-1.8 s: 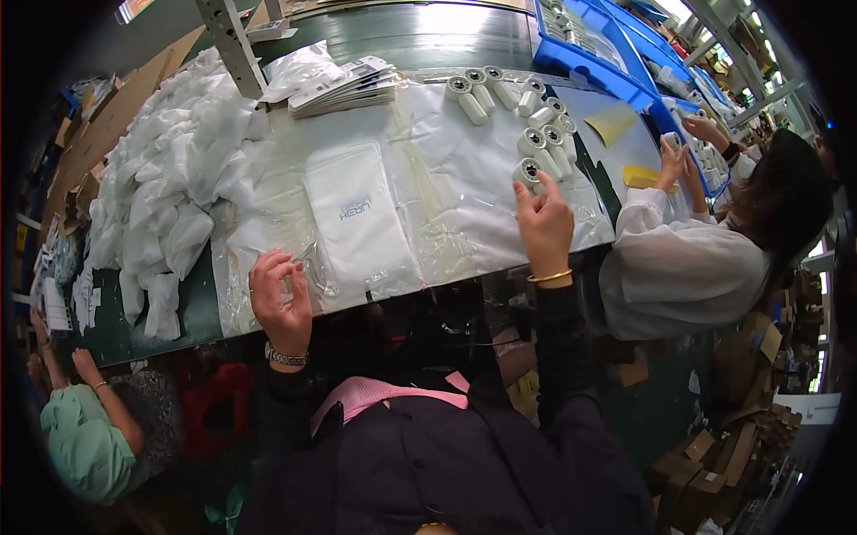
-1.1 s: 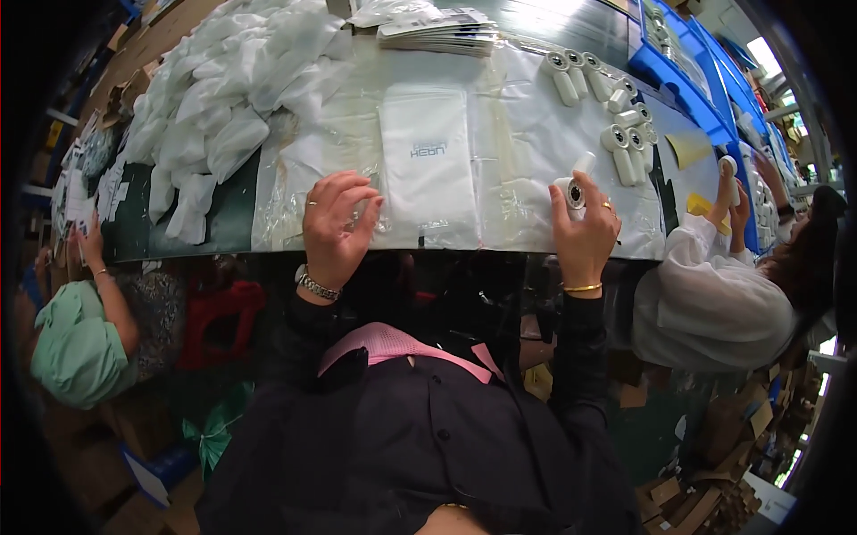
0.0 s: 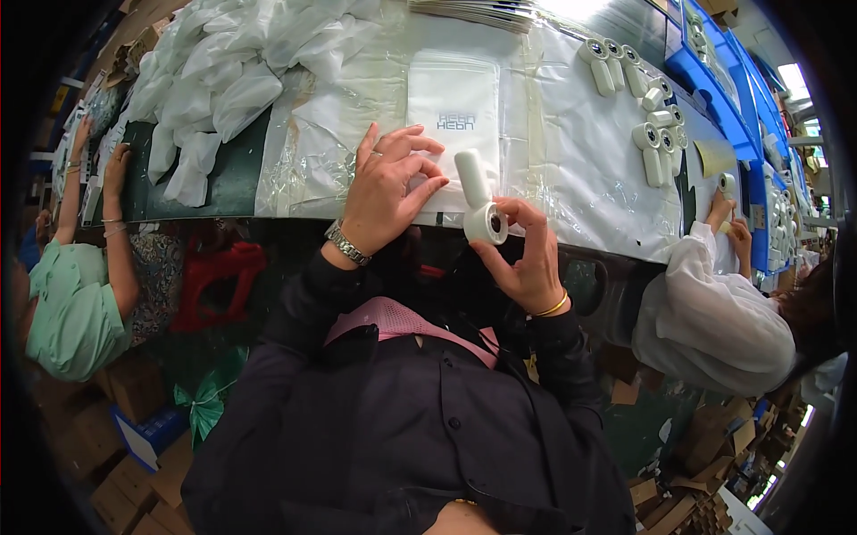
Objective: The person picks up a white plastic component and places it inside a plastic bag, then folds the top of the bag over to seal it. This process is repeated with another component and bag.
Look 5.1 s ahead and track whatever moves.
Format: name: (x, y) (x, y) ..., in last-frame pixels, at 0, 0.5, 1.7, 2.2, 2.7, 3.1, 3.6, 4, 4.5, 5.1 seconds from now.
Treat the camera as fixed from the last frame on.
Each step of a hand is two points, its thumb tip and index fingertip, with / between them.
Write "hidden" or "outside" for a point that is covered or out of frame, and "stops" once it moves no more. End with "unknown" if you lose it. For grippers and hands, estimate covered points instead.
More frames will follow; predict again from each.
white handheld mini fan: (478, 199) (470, 213) (454, 139) (442, 121) (440, 131) stops
frosted plastic bag: (454, 142) (453, 132) (453, 139) (454, 149) (450, 159) stops
left hand: (440, 182)/(433, 179) (443, 175)/(434, 170) (447, 184)/(460, 143) (412, 204)/(406, 166) (410, 202)/(409, 209) (411, 203)/(412, 221) stops
right hand: (474, 242)/(502, 204) (467, 247)/(485, 201) (485, 203)/(496, 178) (490, 210)/(505, 185) (472, 224)/(477, 220) (422, 222)/(431, 215) (416, 225)/(426, 217) (429, 234)/(445, 223) (415, 232)/(428, 222) (444, 217)/(457, 211)

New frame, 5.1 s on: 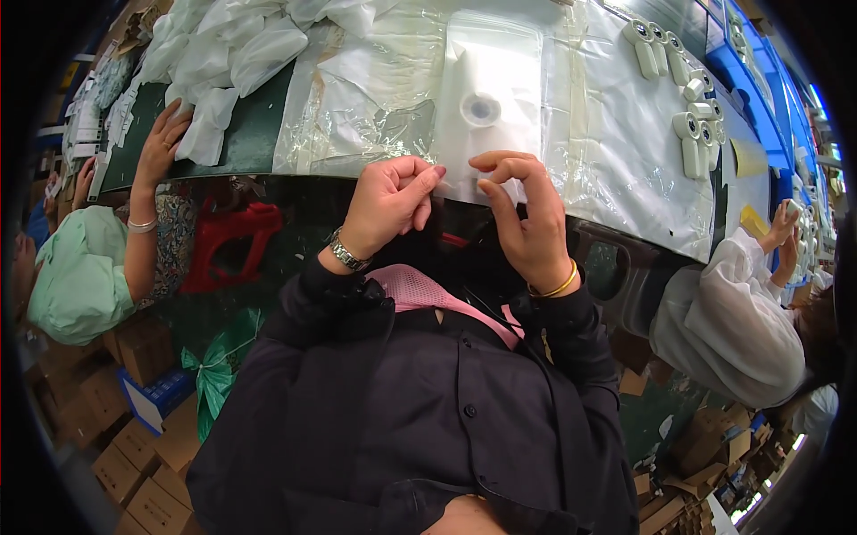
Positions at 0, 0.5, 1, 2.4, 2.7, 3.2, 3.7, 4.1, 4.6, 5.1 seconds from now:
white handheld mini fan: (478, 95) (480, 96) (476, 95) (474, 98) (475, 98) (474, 99) (475, 102) (478, 108) (473, 114) (482, 117)
left hand: (439, 168)/(439, 187) (438, 168)/(439, 186) (438, 169)/(439, 186) (420, 178)/(424, 184) (406, 175)/(407, 169) (417, 193)/(435, 186) (426, 190)/(441, 183) (451, 164)/(447, 165) (457, 113)/(439, 122) (457, 112)/(436, 116)
right hand: (478, 182)/(494, 176) (476, 194)/(486, 177) (482, 215)/(491, 200) (615, 289)/(616, 282) (618, 257)/(623, 253) (541, 198)/(530, 186) (535, 189)/(524, 178) (526, 167)/(528, 160) (517, 137)/(527, 155) (521, 140)/(539, 141)

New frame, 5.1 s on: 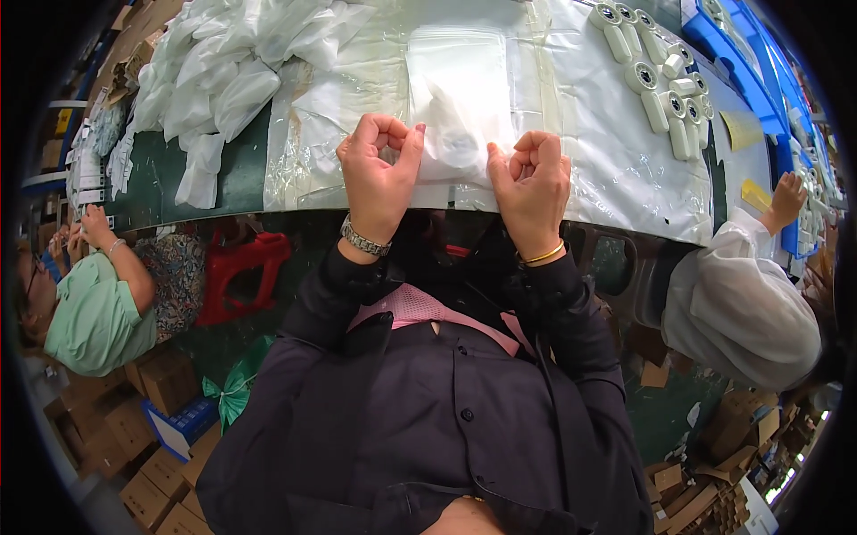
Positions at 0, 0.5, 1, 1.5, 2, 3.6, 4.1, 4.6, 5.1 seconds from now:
white handheld mini fan: (453, 131) (440, 131) (265, 141) (234, 149) (214, 158) stops
frosted plastic bag: (458, 135) (454, 132) (268, 131) (236, 148) (215, 158) stops
white handheld mini fan: (648, 95) (648, 95) (648, 95) (648, 95) (648, 95) (505, 167) (502, 179) (485, 201) (481, 170)
frosted plastic bag: (459, 100) (459, 100) (459, 100) (459, 100) (459, 100) (460, 117) stops
left hand: (427, 130)/(408, 137) (466, 152)/(426, 107) (280, 159)/(250, 143) (228, 172)/(212, 141) (217, 172)/(196, 152) (461, 175)/(454, 161) (459, 171)/(451, 165) (453, 154)/(446, 152) (461, 162)/(452, 155)
right hand: (497, 148)/(515, 146) (521, 142)/(534, 139) (525, 147)/(536, 143) (527, 149)/(536, 146) (570, 140)/(573, 130) (495, 211)/(528, 168) (497, 223)/(530, 184) (499, 242)/(516, 199) (481, 211)/(507, 167)

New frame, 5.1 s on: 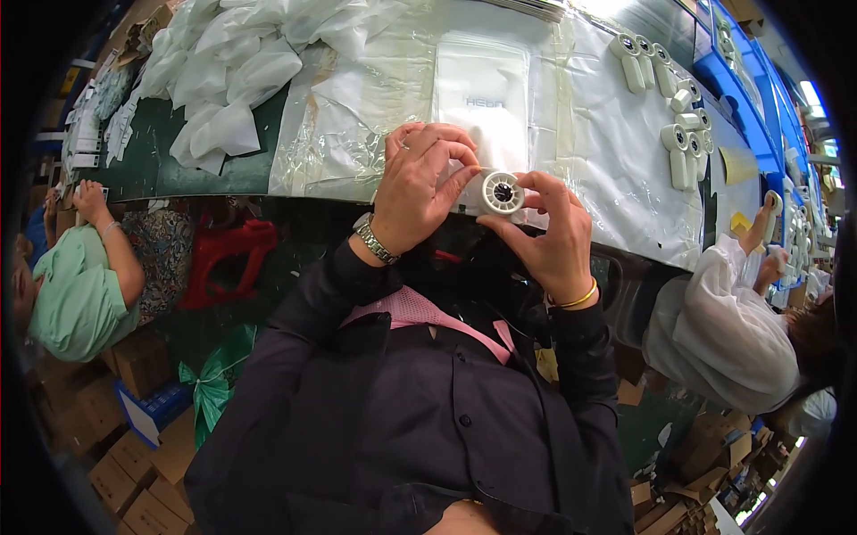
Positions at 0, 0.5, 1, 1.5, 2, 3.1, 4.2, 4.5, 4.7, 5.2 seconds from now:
white handheld mini fan: (499, 181) (491, 156) (489, 149) (465, 108) (465, 108) (475, 113) stops
frosted plastic bag: (482, 128) (480, 126) (481, 130) (482, 130) (482, 130) (483, 148) (479, 142) stops
left hand: (476, 170)/(467, 162) (478, 176)/(471, 168) (491, 190)/(493, 142) (514, 218)/(529, 179) (564, 298)/(577, 284) (441, 198)/(434, 214) (445, 199)/(450, 215) stops
right hand: (488, 220)/(520, 180) (482, 204)/(514, 170) (513, 195)/(532, 170) (569, 181)/(558, 152) (653, 201)/(588, 164) (528, 223)/(535, 209) (452, 216)/(461, 208) (453, 223)/(466, 213) (455, 213)/(469, 204) (448, 220)/(459, 212)

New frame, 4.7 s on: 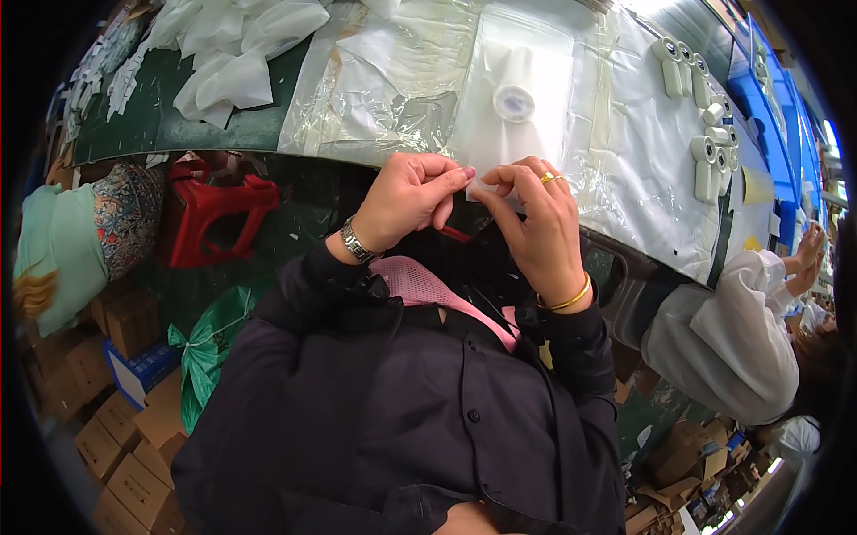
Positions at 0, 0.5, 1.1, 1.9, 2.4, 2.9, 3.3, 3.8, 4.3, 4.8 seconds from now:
white handheld mini fan: (514, 91) (514, 90) (515, 91) (505, 95) (497, 102) (499, 106) (498, 107) (496, 118) (496, 120) (508, 121)
frosted plastic bag: (514, 120) (515, 120) (515, 121) (512, 132) (497, 141) (506, 144) (510, 136) (504, 126) (505, 123) (522, 116)
left hand: (468, 170)/(469, 193) (469, 172)/(471, 192) (468, 172)/(471, 195) (460, 174)/(459, 194) (412, 162)/(428, 148) (433, 181)/(453, 181) (452, 176)/(456, 173) (470, 114)/(455, 122) (470, 109)/(450, 117) (511, 141)/(494, 93)
right hand: (481, 191)/(497, 182) (471, 197)/(484, 189) (476, 191)/(489, 186) (630, 249)/(628, 239) (566, 228)/(564, 217) (537, 213)/(531, 202) (537, 194)/(535, 189) (533, 141)/(539, 157) (531, 141)/(544, 140) (592, 168)/(598, 156)

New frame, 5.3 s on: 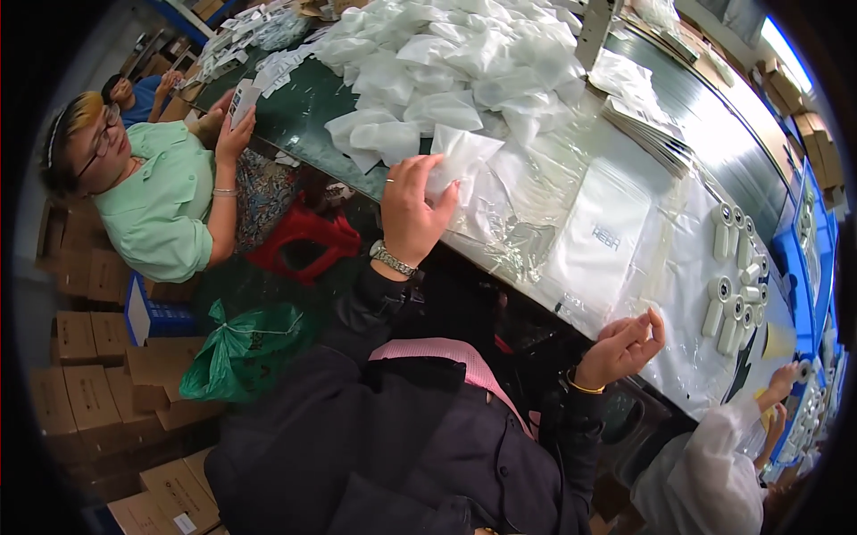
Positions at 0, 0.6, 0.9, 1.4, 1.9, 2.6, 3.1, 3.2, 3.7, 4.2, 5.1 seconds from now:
white handheld mini fan: (453, 166) (429, 166) stops
frosted plastic bag: (458, 162) (430, 165) stops
left hand: (456, 186)/(443, 156) (580, 401)/(599, 357) (587, 409)/(600, 363) (578, 411)/(599, 365) (573, 410)/(600, 367) (578, 412)/(599, 372) (574, 416)/(603, 376) (577, 416)/(603, 374) (575, 415)/(605, 374) (575, 418)/(604, 377) (571, 423)/(611, 380)
right hand: (644, 318)/(647, 308) (661, 354)/(671, 332) (660, 331)/(655, 315) (640, 339)/(630, 328) (632, 346)/(622, 335) (631, 360)/(626, 345) (627, 363)/(624, 349) (629, 361)/(626, 347) (626, 364)/(619, 350) stops

